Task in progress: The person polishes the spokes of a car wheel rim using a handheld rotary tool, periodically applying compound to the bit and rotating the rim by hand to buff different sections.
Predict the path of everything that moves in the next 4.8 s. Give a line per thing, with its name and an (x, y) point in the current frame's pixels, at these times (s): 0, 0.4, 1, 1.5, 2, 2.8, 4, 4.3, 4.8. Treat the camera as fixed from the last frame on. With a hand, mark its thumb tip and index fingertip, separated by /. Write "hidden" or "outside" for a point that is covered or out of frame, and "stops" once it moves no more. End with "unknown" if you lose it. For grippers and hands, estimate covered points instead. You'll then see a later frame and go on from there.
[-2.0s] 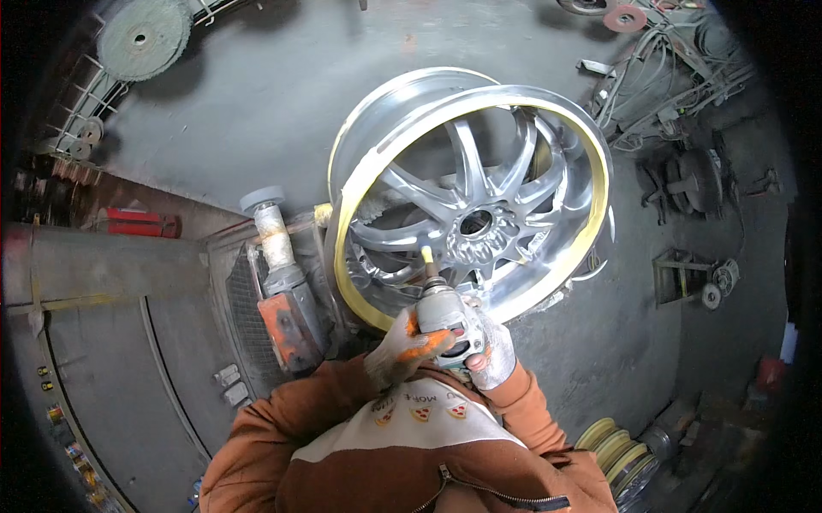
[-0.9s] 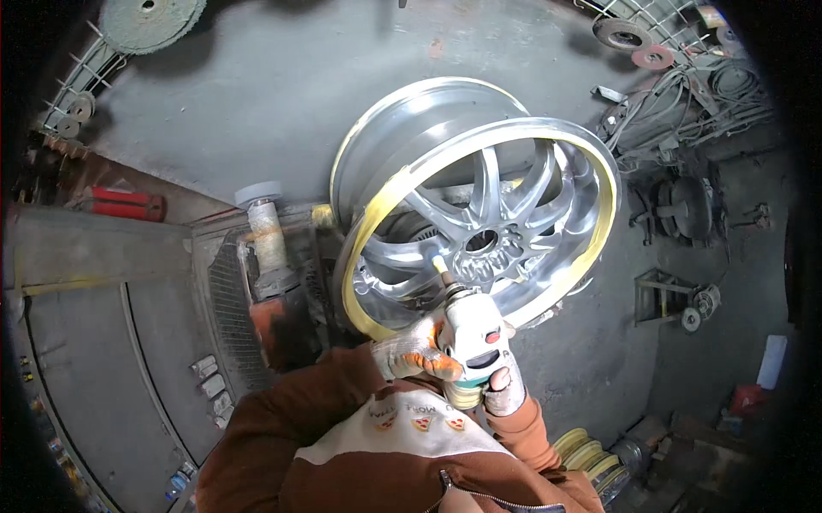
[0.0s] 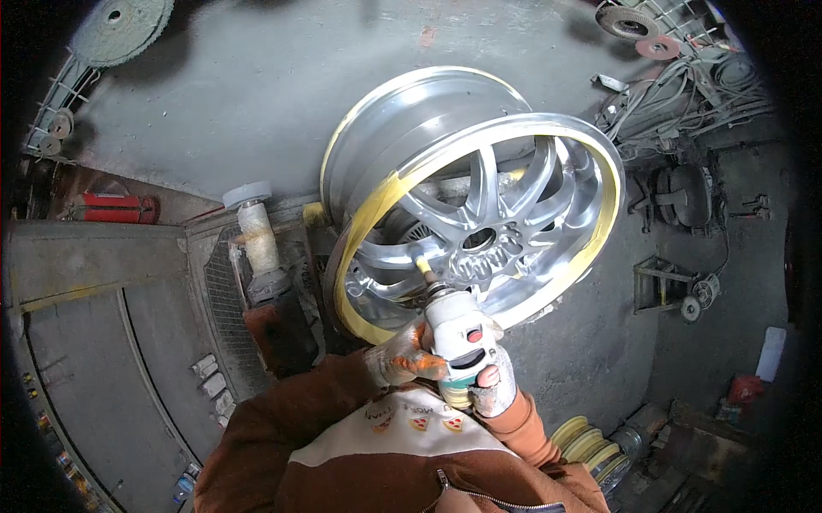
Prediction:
white and teal rotary polishing tool: (456, 328) (461, 326) (461, 323) (446, 328) (466, 318) (461, 317) (474, 338) (477, 328) (448, 335)
left hand: (440, 377)/(482, 314) (445, 372)/(480, 313) (443, 365)/(484, 306) (427, 371)/(464, 309) (448, 357)/(487, 302) (446, 352)/(483, 305) (454, 382)/(498, 318) (459, 358)/(506, 317) (436, 383)/(478, 319)
right hand: (498, 370)/(443, 333) (491, 369)/(450, 331) (490, 366)/(451, 323) (469, 365)/(441, 321) (494, 356)/(456, 318) (492, 365)/(452, 315) (467, 419)/(463, 346) (442, 398)/(467, 336) (424, 394)/(436, 341)

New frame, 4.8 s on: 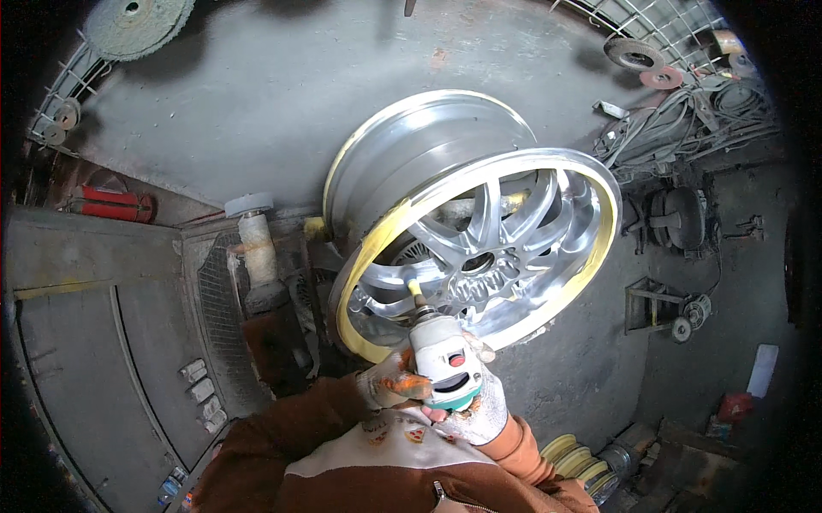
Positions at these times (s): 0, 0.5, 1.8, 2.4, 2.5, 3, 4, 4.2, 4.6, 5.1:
white and teal rotary polishing tool: (444, 355) (462, 346) (457, 340) (451, 339) (453, 338) (454, 339) (397, 344) (396, 347) (387, 339) (389, 338)
left hand: (434, 402)/(474, 341) (447, 410)/(490, 342) (442, 369)/(487, 324) (438, 374)/(478, 320) (440, 386)/(479, 323) (443, 381)/(478, 324) (396, 395)/(429, 326) (399, 394)/(422, 326) (373, 374)/(425, 325) (364, 372)/(407, 324)
right hand: (419, 412)/(432, 361) (436, 398)/(452, 350) (436, 388)/(458, 329) (430, 391)/(447, 339) (433, 389)/(450, 339) (432, 393)/(451, 339) (387, 402)/(400, 340) (386, 407)/(399, 343) (382, 397)/(392, 336) (383, 396)/(399, 328)

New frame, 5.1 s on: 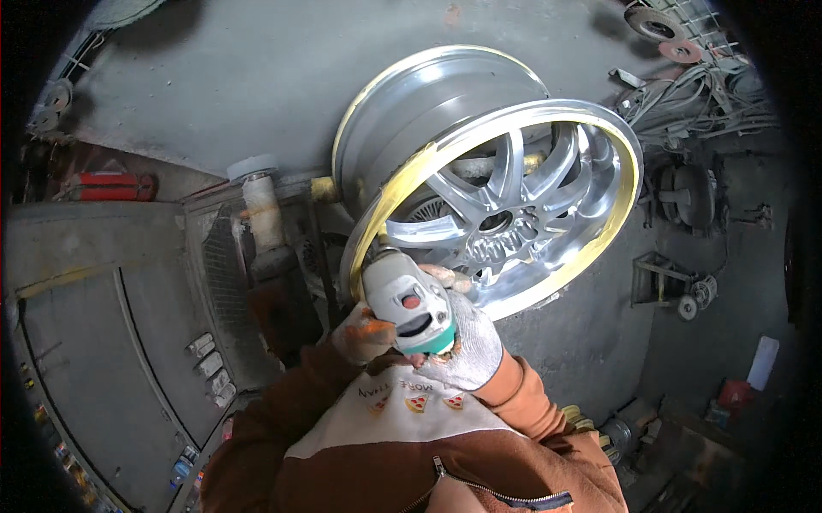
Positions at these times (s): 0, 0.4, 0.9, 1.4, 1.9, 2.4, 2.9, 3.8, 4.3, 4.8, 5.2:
white and teal rotary polishing tool: (406, 300) (423, 318) (414, 317) (431, 328) (450, 324) (464, 351) (338, 373) (324, 364) (323, 363) (321, 364) (391, 380)
left hand: (381, 336)/(423, 286) (408, 342)/(441, 291) (408, 317)/(429, 289) (419, 337)/(454, 298) (448, 374)/(477, 301) (420, 413)/(404, 373) (279, 337)/(279, 311) (272, 326)/(288, 308) (270, 329)/(285, 311) (271, 330)/(284, 308) (303, 344)/(259, 324)
right hand: (400, 362)/(417, 289) (416, 373)/(426, 310) (405, 371)/(414, 299) (419, 385)/(430, 318) (435, 379)/(448, 321) (457, 414)/(444, 355) (371, 406)/(350, 368) (350, 400)/(341, 356) (352, 402)/(343, 353) (352, 402)/(341, 353) (422, 425)/(390, 378)

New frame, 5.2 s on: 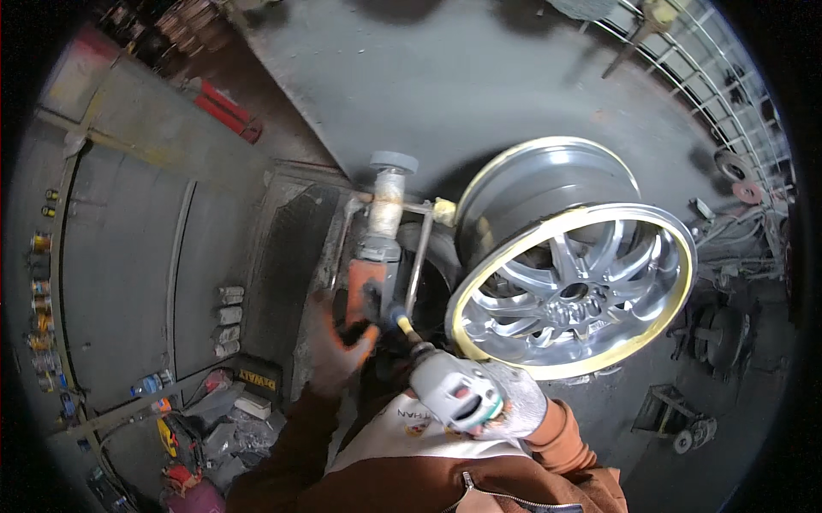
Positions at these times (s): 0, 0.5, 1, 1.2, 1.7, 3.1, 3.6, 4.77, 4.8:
white and teal rotary polishing tool: (451, 386) (552, 372) (514, 341) (534, 345) (494, 331) (513, 350) (518, 354) (506, 346) (509, 349)
left hand: (371, 330)/(339, 294) (503, 415)/(523, 364) (510, 387)/(517, 348) (531, 376)/(535, 346) (491, 379)/(500, 338) (511, 372)/(514, 351) (517, 378)/(520, 352) (499, 363)/(507, 347) (504, 367)/(511, 350)
right hand: (461, 435)/(449, 384) (523, 412)/(537, 376) (496, 384)/(521, 342) (504, 385)/(534, 345) (471, 379)/(502, 331) (493, 393)/(521, 349) (494, 396)/(521, 355) (480, 390)/(511, 342) (483, 392)/(514, 344)

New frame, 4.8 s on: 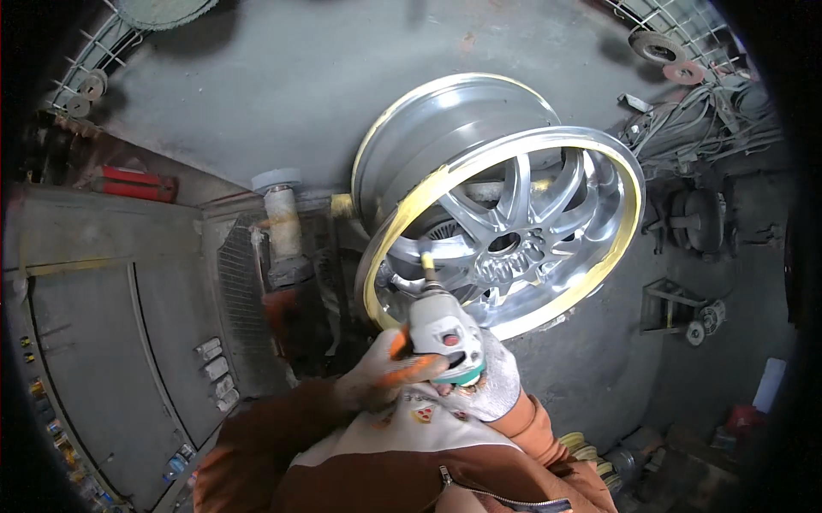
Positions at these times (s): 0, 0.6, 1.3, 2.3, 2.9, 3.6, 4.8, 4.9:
white and teal rotary polishing tool: (444, 336) (425, 326) (418, 316) (413, 310) (455, 330) (481, 322) (487, 329) (488, 326)
left hand: (440, 360)/(449, 334) (428, 357)/(435, 328) (421, 339)/(428, 311) (416, 333)/(420, 304) (453, 352)/(457, 328) (484, 345)/(487, 316) (484, 354)/(483, 324) (481, 357)/(483, 319)
right hand: (430, 388)/(450, 328) (420, 379)/(437, 321) (413, 369)/(425, 308) (412, 363)/(420, 306) (434, 383)/(457, 324) (461, 372)/(481, 316) (461, 385)/(487, 328) (461, 387)/(482, 331)

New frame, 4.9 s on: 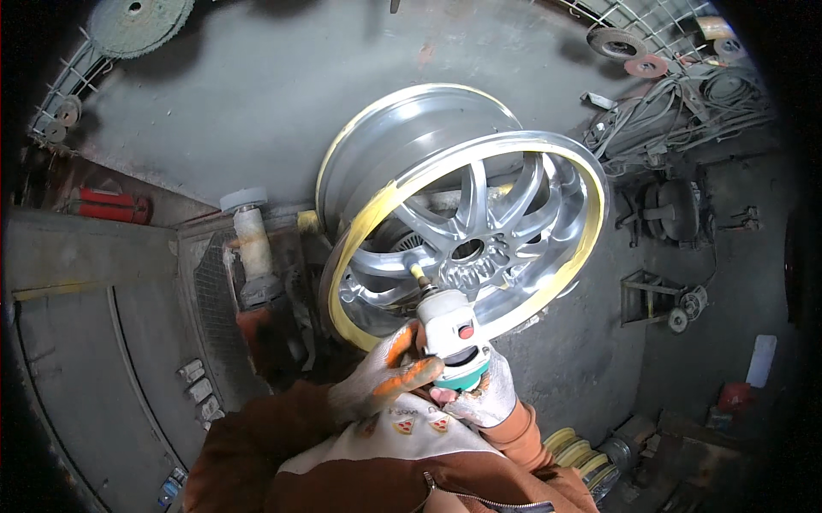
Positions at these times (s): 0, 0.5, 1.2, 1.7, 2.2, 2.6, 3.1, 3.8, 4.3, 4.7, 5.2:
white and teal rotary polishing tool: (453, 333) (463, 324) (460, 332) (454, 329) (447, 330) (423, 337) (429, 334) (445, 325) (450, 328) (443, 336) (417, 344)
left hand: (447, 364)/(449, 326) (462, 364)/(476, 316) (444, 353)/(465, 329) (437, 359)/(455, 322) (427, 357)/(451, 323) (409, 364)/(439, 332) (419, 364)/(440, 325) (428, 345)/(456, 321) (431, 349)/(466, 335) (425, 368)/(453, 329) (394, 377)/(439, 335)
right hand: (431, 395)/(449, 338) (451, 386)/(455, 347) (434, 390)/(446, 347) (424, 395)/(439, 343) (418, 394)/(442, 335) (407, 396)/(424, 341) (413, 394)/(427, 337) (424, 385)/(442, 331) (428, 386)/(443, 336) (423, 391)/(441, 340) (404, 399)/(417, 346)

